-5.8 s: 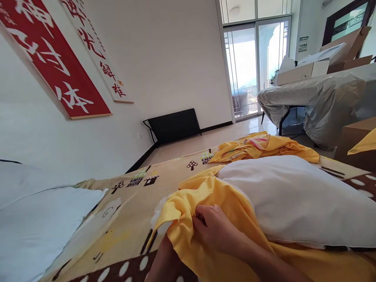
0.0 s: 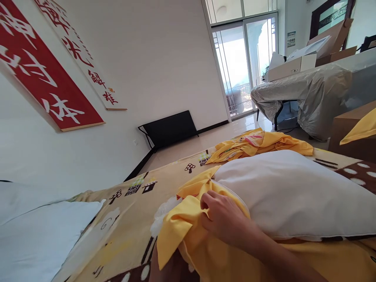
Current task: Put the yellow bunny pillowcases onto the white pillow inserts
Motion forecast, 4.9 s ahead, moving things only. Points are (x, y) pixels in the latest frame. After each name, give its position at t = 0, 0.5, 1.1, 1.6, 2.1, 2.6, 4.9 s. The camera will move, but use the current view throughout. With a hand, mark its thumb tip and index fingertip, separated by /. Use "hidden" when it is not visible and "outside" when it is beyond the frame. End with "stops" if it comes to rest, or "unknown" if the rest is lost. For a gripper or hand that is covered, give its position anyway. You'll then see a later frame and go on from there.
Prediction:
left hand: (175, 229)/(176, 220) (174, 227)/(179, 216) (182, 232)/(180, 220) (176, 231)/(174, 218) unknown
right hand: (208, 217)/(205, 217) (192, 231)/(189, 229) (192, 229)/(193, 229) (186, 231)/(187, 231) (186, 231)/(191, 230) (192, 229)/(195, 238) (178, 250)/(185, 233)

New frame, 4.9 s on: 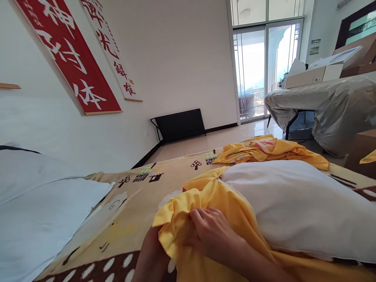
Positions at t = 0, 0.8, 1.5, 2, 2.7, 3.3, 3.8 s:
yellow bunny pillowcase: (213, 226) (217, 228) (222, 235) (223, 238) (222, 238) (211, 240) (205, 233)
left hand: (176, 216)/(180, 204) (184, 217)/(185, 219) (195, 223)/(197, 217) (195, 224)/(194, 212) (189, 218)/(192, 217) (168, 215)/(167, 215) (155, 212)/(157, 208)
right hand: (185, 239)/(193, 225) (209, 237)/(213, 242) (196, 214)/(204, 216) (199, 220)/(197, 220) (198, 220)/(201, 219) (216, 200)/(213, 195) (222, 250)/(218, 235)

